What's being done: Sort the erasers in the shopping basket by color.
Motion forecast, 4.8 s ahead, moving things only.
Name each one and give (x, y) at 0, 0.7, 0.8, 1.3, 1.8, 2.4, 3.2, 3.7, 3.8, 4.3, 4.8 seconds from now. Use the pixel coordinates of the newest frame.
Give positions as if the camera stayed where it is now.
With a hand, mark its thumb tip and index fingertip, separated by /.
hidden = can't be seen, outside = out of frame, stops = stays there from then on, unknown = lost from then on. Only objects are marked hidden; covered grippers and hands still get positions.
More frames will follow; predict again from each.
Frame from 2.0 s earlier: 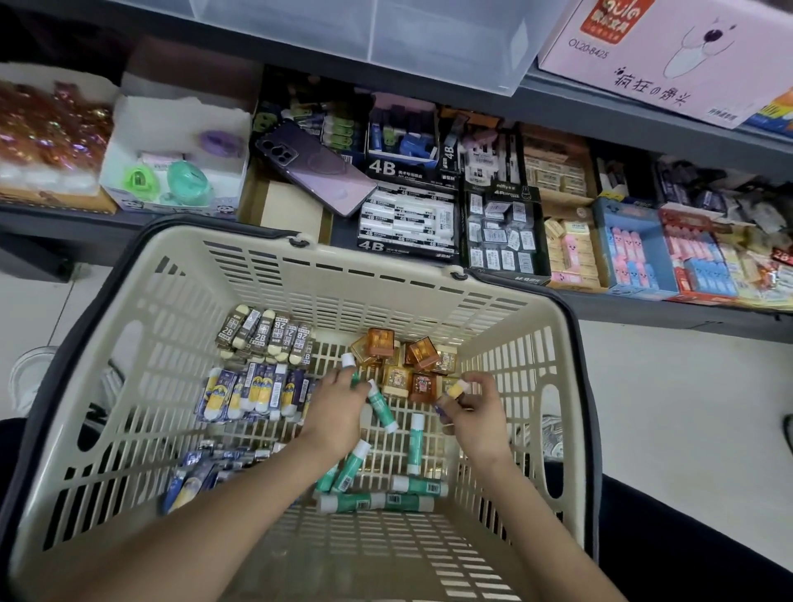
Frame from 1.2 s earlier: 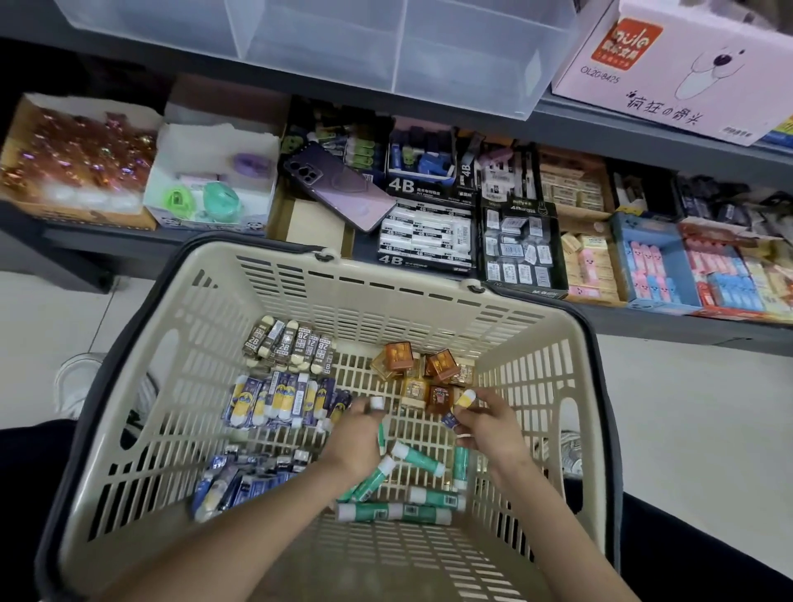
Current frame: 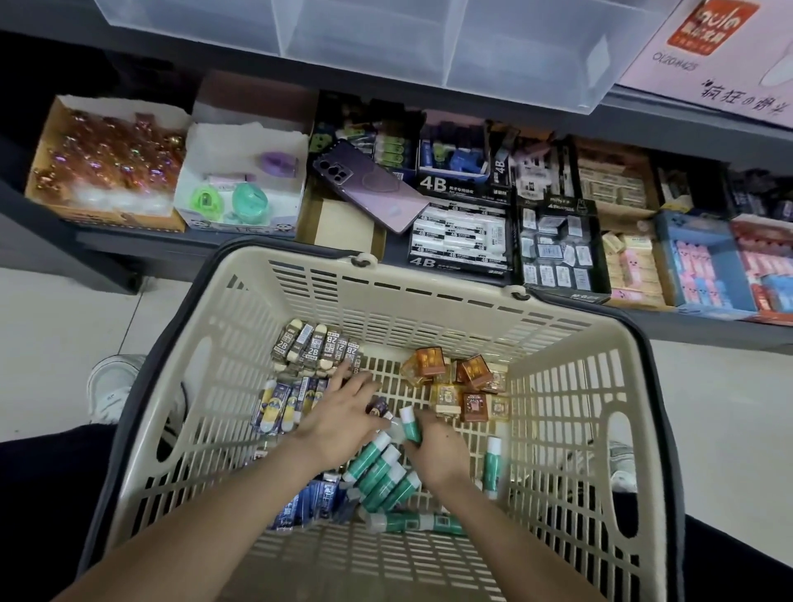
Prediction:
purple and yellow eraser: (379, 408) (379, 408) (379, 408) (379, 408) (379, 408) (379, 408) (379, 408) (379, 408) (379, 408) (379, 408) (386, 423)
green glue stick with white cap: (367, 458) (367, 458) (367, 458) (367, 474) (396, 486) (446, 480) (468, 450) (474, 443) (473, 442) (469, 441) (469, 451)
green glue stick with white cap: (410, 426) (423, 438) (425, 440) (435, 450) (435, 450) (435, 450) (459, 445) (460, 446) (460, 445) (457, 439) (456, 446)
green glue stick with white cap: (378, 470) (381, 475) (377, 476) (371, 499) (383, 470) (393, 466) (426, 461) (420, 467) stops
green glue stick with white cap: (384, 488) (384, 488) (384, 488) (384, 488) (384, 488) (438, 499) (439, 466) stops
left hand: (377, 424)/(395, 409) (352, 455)/(367, 435) (346, 454)/(361, 436) (338, 440)/(353, 431) (367, 465)/(377, 450) (370, 459)/(373, 451) (427, 457)/(419, 453) (400, 446)/(402, 429) (363, 424)/(368, 410) (357, 421)/(364, 407) (301, 405)/(306, 373)
right hand: (406, 434)/(413, 403) (387, 471)/(381, 434) (380, 480)/(370, 434) (378, 505)/(383, 474) (395, 504)/(393, 469) (453, 505)/(449, 475) (472, 468)/(482, 470) (460, 462)/(462, 474) (427, 449)/(431, 443) (439, 452)/(472, 448) (372, 414)/(389, 420)

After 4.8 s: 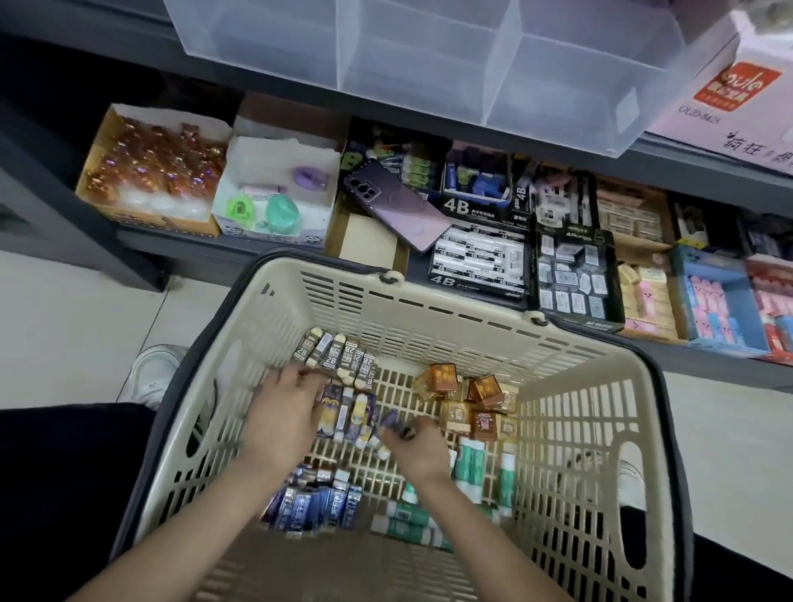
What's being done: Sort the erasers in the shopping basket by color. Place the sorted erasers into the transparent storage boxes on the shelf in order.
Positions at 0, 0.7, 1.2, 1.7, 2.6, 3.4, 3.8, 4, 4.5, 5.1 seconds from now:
purple and yellow eraser: (396, 436) (384, 414) (376, 413) (371, 424) (400, 429) (432, 324) outside outside outside outside
purple and yellow eraser: hidden hidden hidden hidden (356, 396) (411, 288) outside outside outside outside
purple and yellow eraser: hidden hidden hidden hidden (339, 394) (380, 316) outside outside outside outside
left hand: (316, 412)/(323, 380) (332, 404)/(321, 372) (360, 403)/(331, 375) (350, 408)/(334, 371) (350, 400)/(330, 382) (432, 295)/(426, 302) outside outside outside outside
right hand: (383, 426)/(399, 433) (353, 413)/(382, 394) (356, 416)/(381, 400) (357, 413)/(379, 400) (390, 417)/(411, 410) (426, 299)/(407, 286) outside outside outside outside

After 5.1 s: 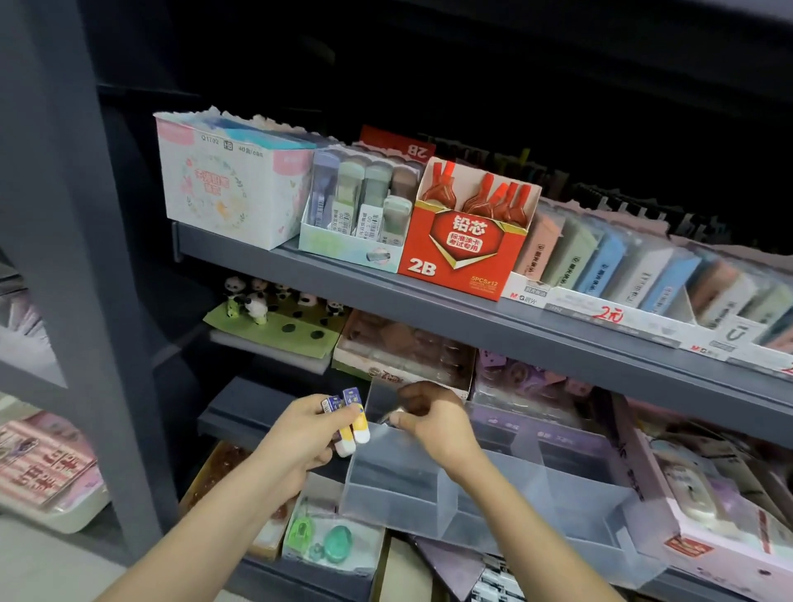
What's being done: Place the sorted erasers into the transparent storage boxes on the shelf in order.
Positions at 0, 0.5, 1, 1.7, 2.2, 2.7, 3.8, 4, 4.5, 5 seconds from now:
purple and yellow eraser: (390, 420) (376, 391) (374, 395) stops
purple and yellow eraser: (356, 416) (357, 414) (346, 409) (347, 404) (409, 381) (385, 398) stops
purple and yellow eraser: (339, 426) (339, 424) (328, 419) (329, 416) (342, 411) (337, 393) (444, 390) (435, 396) (398, 405) (393, 405)
purple and yellow eraser: hidden hidden hidden hidden hidden (310, 423) (336, 405) (340, 413) stops
left hand: (355, 404)/(355, 416) (355, 404)/(355, 417) (346, 401)/(348, 408) (350, 397)/(351, 406) (361, 389)/(359, 399) (345, 395)/(349, 389) (371, 403)/(364, 392) (367, 416)/(368, 392) stops
right hand: (392, 417)/(399, 397) (379, 399)/(378, 387) (372, 406)/(369, 389) (381, 384)/(383, 380) (420, 391)/(418, 391) (392, 398)/(389, 387) (440, 379)/(441, 378) (418, 413)/(427, 402) (411, 404)/(398, 398) (406, 398)/(403, 385)

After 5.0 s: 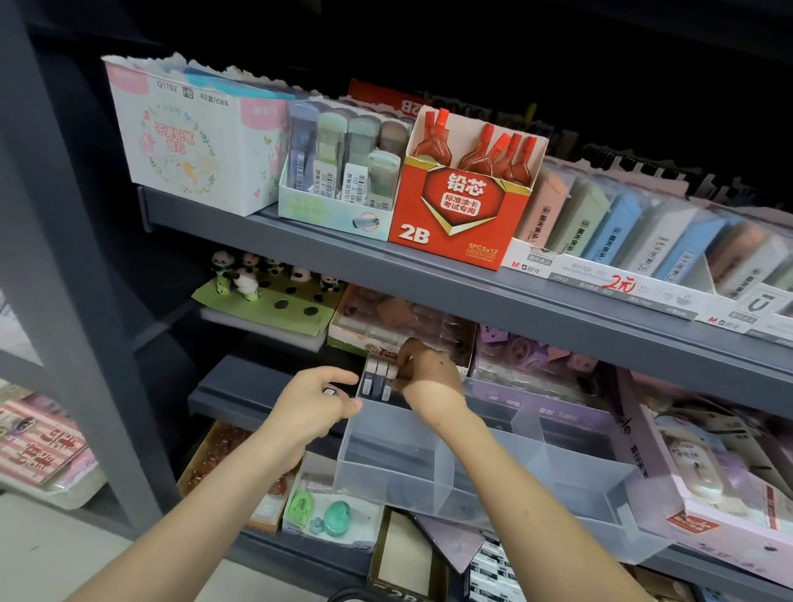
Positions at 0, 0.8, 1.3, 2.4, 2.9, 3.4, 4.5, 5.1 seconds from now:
purple and yellow eraser: (331, 391) (386, 402) (433, 378) (403, 384) stops
left hand: (360, 394)/(363, 372) (376, 383)/(377, 380) (350, 364)/(347, 350) (345, 419)/(344, 392) outside outside outside outside
right hand: (403, 375)/(400, 362) (401, 416)/(399, 397) (429, 377)/(425, 368) (463, 418)/(466, 403) outside outside outside outside

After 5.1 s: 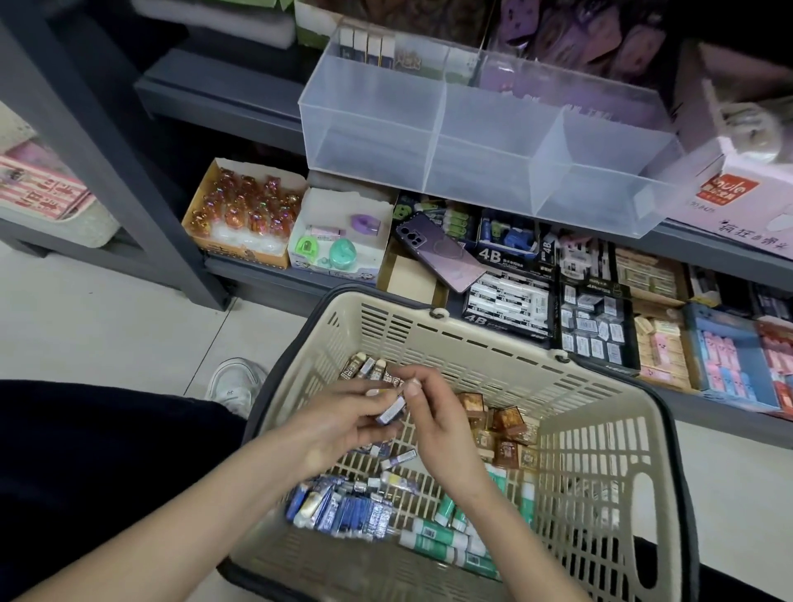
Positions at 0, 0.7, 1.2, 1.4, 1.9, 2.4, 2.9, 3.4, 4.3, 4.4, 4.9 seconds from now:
purple and yellow eraser: hidden (406, 459) (406, 476) (412, 467) (430, 359) (480, 154) outside (416, 49) (406, 55) (405, 56) (399, 59)
purple and yellow eraser: (400, 483) (400, 483) (396, 481) (404, 472) (416, 364) (367, 127) outside outside outside outside (446, 16)
purple and yellow eraser: (393, 408) (368, 403) (351, 403) (338, 416) (329, 332) (315, 211) (294, 20) (290, 23) (310, 35) (312, 31) (319, 28)
purple and yellow eraser: hidden (364, 417) (352, 419) (331, 435) (310, 369) (267, 238) (278, 65) (272, 59) (285, 65) (286, 62) (302, 70)
left hand: (401, 398)/(404, 392) (376, 394)/(379, 395) (360, 397)/(364, 396) (370, 405)/(376, 409) (420, 362)/(418, 358) (390, 140)/(383, 179) outside outside outside outside outside/(332, 16)
right hand: (405, 382)/(390, 370) (402, 463)/(406, 448) (400, 489)/(409, 472) (406, 477)/(416, 478) (420, 378)/(417, 376) (458, 160)/(461, 101) outside/(442, 7) (411, 50)/(404, 32) outside outside (449, 30)/(441, 16)

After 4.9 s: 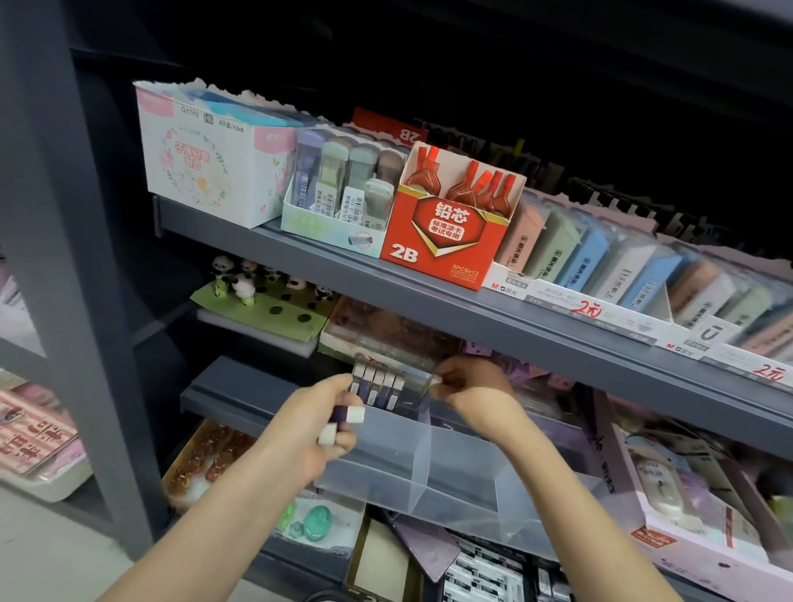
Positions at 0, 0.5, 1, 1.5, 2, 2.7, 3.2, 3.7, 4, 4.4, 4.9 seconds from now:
purple and yellow eraser: (432, 382) (414, 385) (410, 389) (406, 394) (406, 394) (406, 394) (406, 394) (406, 394) (406, 394) hidden hidden
purple and yellow eraser: (348, 415) (355, 396) (384, 401) (439, 399) (416, 393) stops
purple and yellow eraser: (328, 433) (322, 427) (330, 441) (335, 448) hidden hidden (360, 414) (409, 418) (467, 396) (449, 379) (434, 371)
left hand: (353, 381)/(358, 402) (354, 392)/(361, 401) (381, 380)/(377, 402) (384, 370)/(383, 399) (345, 396)/(340, 370) (345, 389)/(344, 373) (349, 401)/(356, 370) (406, 403)/(407, 396) (401, 377)/(409, 372) (422, 379)/(427, 379) (418, 378)/(420, 379)
right hand: (434, 390)/(429, 376) (406, 377)/(407, 369) (410, 400)/(397, 380) (428, 406)/(435, 393) (423, 383)/(416, 377) (425, 389)/(422, 373) (422, 384)/(419, 373) (420, 430)/(417, 412) (476, 401)/(477, 396) (459, 379)/(459, 379) (439, 364)/(440, 362)

